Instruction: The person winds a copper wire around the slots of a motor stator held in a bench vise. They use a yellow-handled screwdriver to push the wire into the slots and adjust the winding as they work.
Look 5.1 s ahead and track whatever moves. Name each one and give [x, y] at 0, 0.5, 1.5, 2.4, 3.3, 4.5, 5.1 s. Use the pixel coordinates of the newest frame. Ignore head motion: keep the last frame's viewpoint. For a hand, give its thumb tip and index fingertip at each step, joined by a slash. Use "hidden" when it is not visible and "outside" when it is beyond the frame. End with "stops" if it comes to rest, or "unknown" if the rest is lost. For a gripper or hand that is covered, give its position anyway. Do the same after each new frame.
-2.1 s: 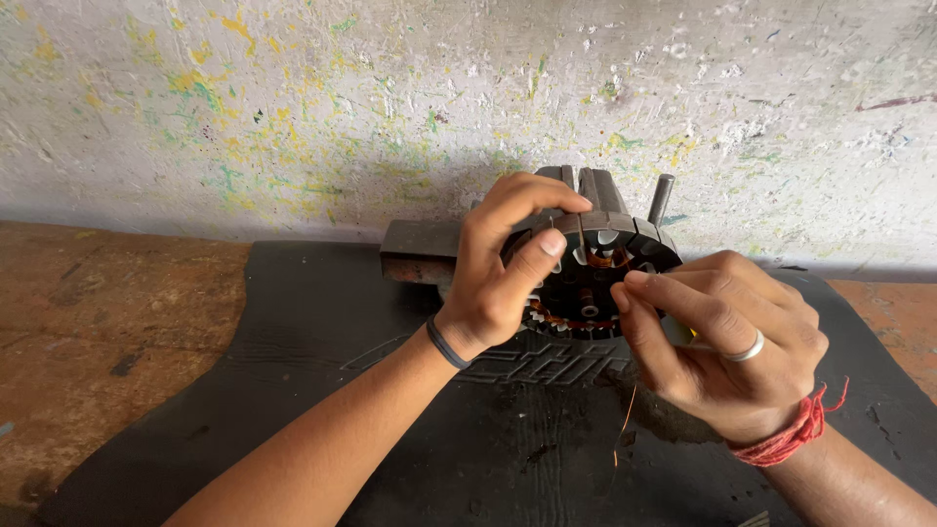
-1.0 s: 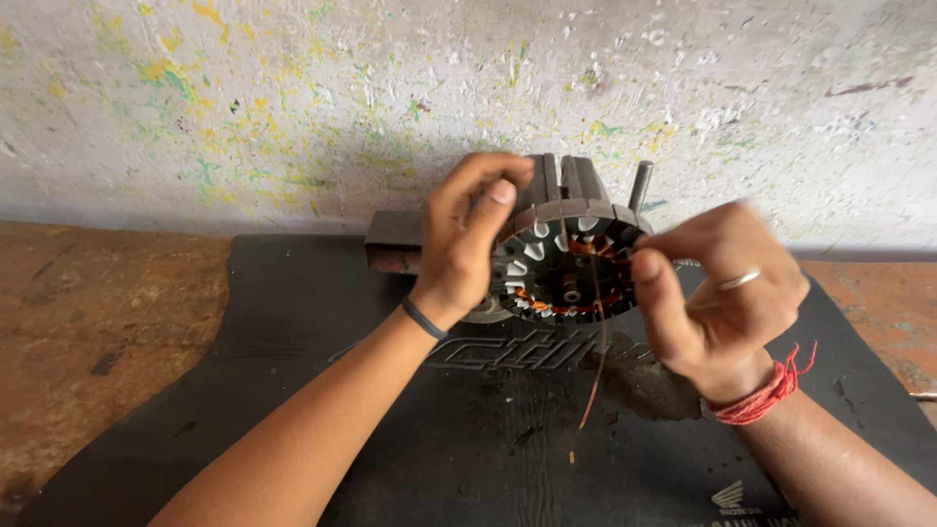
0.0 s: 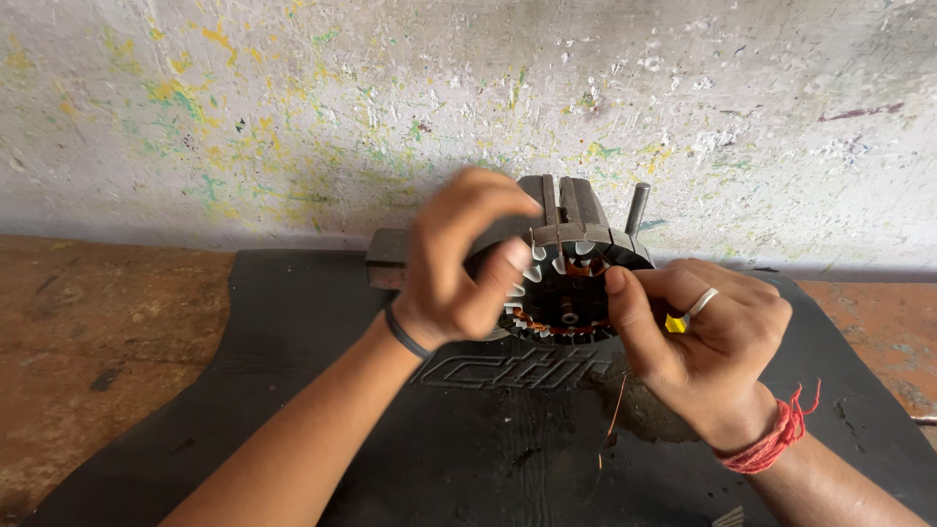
copper wire: [624, 381] [624, 376] [624, 368] [628, 376] [660, 365] [631, 380] [628, 378]
left hand: [512, 247]/[517, 215] [562, 267]/[568, 229] [568, 281]/[559, 232] [571, 276]/[589, 226] [456, 83]/[467, 94] [582, 197]/[593, 224] [601, 217]/[625, 207]
right hand: [619, 267]/[631, 291] [625, 256]/[637, 286] [627, 248]/[637, 255] [639, 256]/[656, 294] [687, 236]/[671, 269] [650, 262]/[662, 293] [640, 266]/[660, 297]

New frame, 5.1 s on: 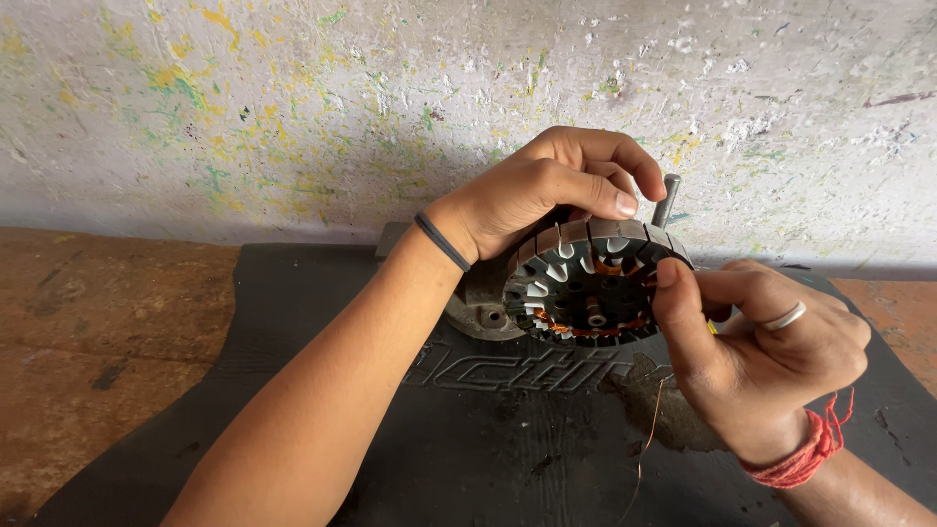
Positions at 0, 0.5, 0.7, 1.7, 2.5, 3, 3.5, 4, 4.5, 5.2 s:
copper wire: [660, 385] [659, 382] [660, 383] [653, 404] [650, 409] [640, 422] [602, 457] [571, 376] [565, 365] [553, 373]
left hand: [631, 210]/[656, 199] [611, 209]/[663, 178] [606, 214]/[663, 180] [620, 227]/[640, 195] [609, 217]/[640, 178] [582, 296]/[652, 215] [592, 298]/[652, 220] [624, 294]/[633, 228] [592, 281]/[575, 204] [588, 280]/[558, 206]
right hand: [673, 264]/[695, 297] [676, 257]/[692, 285] [672, 252]/[687, 282] [651, 268]/[669, 294] [641, 280]/[661, 311] [620, 296]/[641, 320] [564, 367]/[562, 368] [703, 274]/[708, 281] [616, 284]/[654, 191] [613, 280]/[665, 186]

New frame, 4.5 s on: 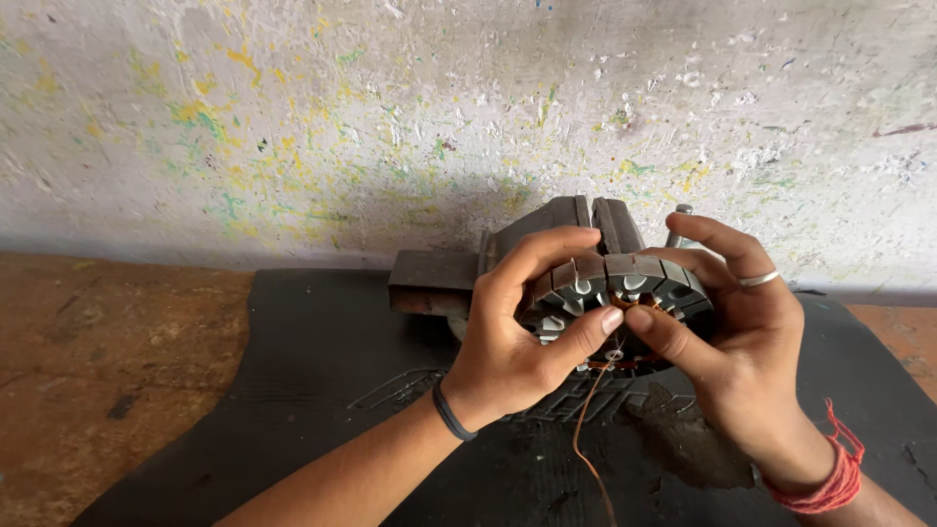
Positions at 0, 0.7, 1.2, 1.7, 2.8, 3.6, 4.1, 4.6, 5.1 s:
copper wire: [586, 403] [574, 410] [571, 409] [563, 420] [567, 425] [659, 427] [662, 435] [654, 438] [661, 424]
left hand: [613, 317]/[595, 238] [609, 315]/[577, 240] [581, 309]/[569, 266] [585, 313]/[573, 279] [551, 348]/[579, 312] [608, 325]/[601, 315] [603, 335]/[599, 302] [614, 342]/[614, 261] [607, 321]/[598, 257]
right hand: [637, 317]/[674, 222] [633, 314]/[686, 219] [628, 321]/[685, 226] [627, 316]/[691, 235] [632, 358]/[618, 340] [664, 336]/[666, 323] [650, 325]/[656, 266] [623, 343]/[641, 255] [626, 331]/[647, 251]

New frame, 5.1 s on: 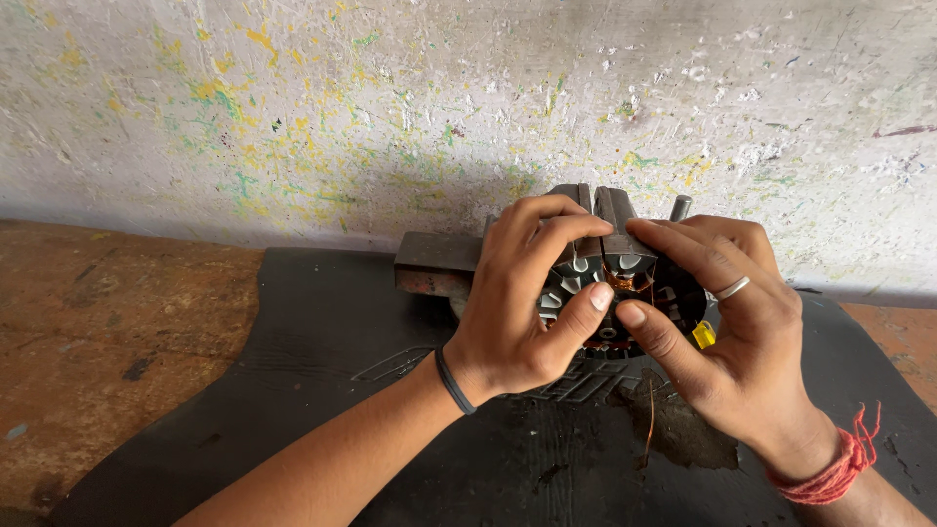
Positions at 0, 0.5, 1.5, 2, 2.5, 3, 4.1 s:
copper wire: [651, 392] [653, 383] [660, 420] [666, 431] [629, 324] [610, 338] [603, 379]
yellow-handled screwdriver: [704, 335] [704, 335] [704, 335] [704, 335] [704, 335] [704, 335] [750, 416]
left hand: [605, 294]/[600, 236] [595, 279]/[606, 247] [577, 276]/[597, 239] [611, 305]/[602, 243] [597, 293]/[592, 248] [614, 299]/[593, 179] [615, 291]/[589, 218]
right hand: [623, 308]/[647, 231] [628, 305]/[657, 226] [642, 293]/[661, 301] [640, 311]/[663, 326] [618, 365]/[670, 393] [557, 467]/[633, 470] [724, 409]/[754, 403]

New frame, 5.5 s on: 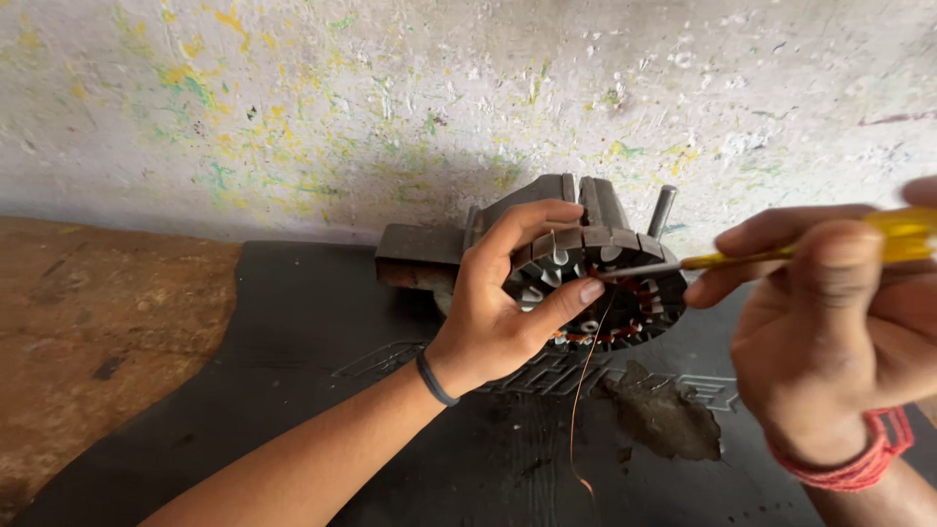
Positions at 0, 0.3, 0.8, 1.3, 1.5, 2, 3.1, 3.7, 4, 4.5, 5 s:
yellow-handled screwdriver: [769, 255] [766, 265] [761, 284] [774, 266] [773, 258] [779, 304] [815, 383] [829, 383] [853, 360] [813, 320] hidden
left hand: [597, 288]/[579, 212] [595, 288]/[580, 217] [599, 285]/[583, 230] [597, 279]/[587, 204] [598, 279]/[590, 213] [598, 280]/[595, 224] [598, 285]/[596, 237] [602, 284]/[600, 238] [597, 284]/[598, 228] [595, 286]/[598, 226] [597, 284]/[602, 233]
right hand: [851, 242]/[874, 183] [829, 276]/[880, 220] [800, 298]/[765, 252] [871, 286]/[788, 257] [840, 274]/[788, 249] [848, 349]/[815, 300] [760, 395]/[782, 347] [737, 378]/[754, 335] [827, 388]/[812, 343] [798, 357]/[786, 315] [803, 376]/[786, 324]

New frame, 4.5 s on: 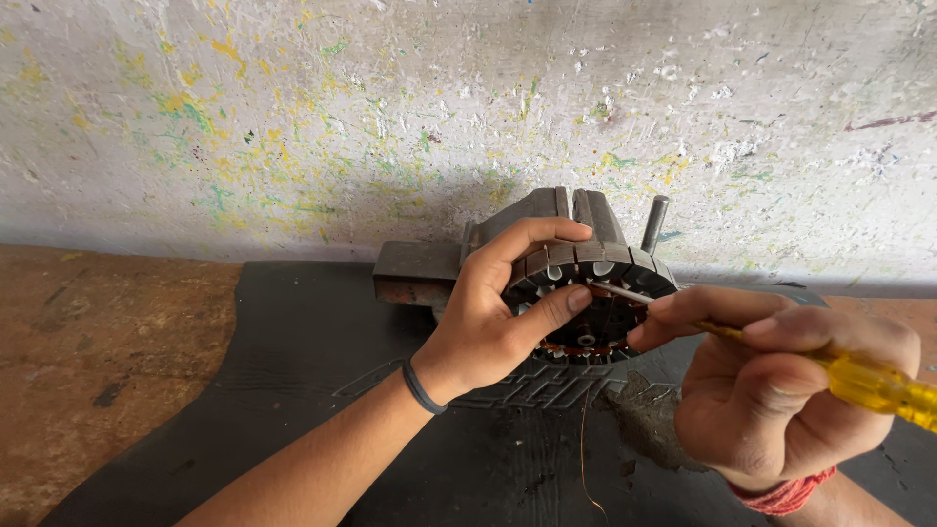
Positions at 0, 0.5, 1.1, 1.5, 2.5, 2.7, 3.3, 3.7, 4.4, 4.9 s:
copper wire: [586, 403] [586, 400] [585, 399] [587, 396] [587, 394] [588, 397] [596, 394] [597, 392] [569, 387] [617, 352]
yellow-handled screwdriver: hidden [787, 358] hidden hidden [757, 377] [692, 349] stops
left hand: [588, 297]/[589, 238] [589, 295]/[593, 244] [590, 296]/[586, 242] [591, 293]/[587, 242] [587, 295]/[578, 239] [590, 298]/[580, 237] [593, 297]/[563, 242] [594, 300]/[565, 228] [601, 312]/[585, 278] [600, 320]/[587, 302]
right hand: [785, 365]/[774, 323] [790, 384]/[774, 332] [826, 343]/[779, 320] [833, 342]/[784, 318] [714, 363]/[738, 378] [719, 285]/[717, 285] [663, 298]/[648, 285] [621, 323]/[616, 296] [555, 437]/[575, 424] [628, 369]/[645, 358]

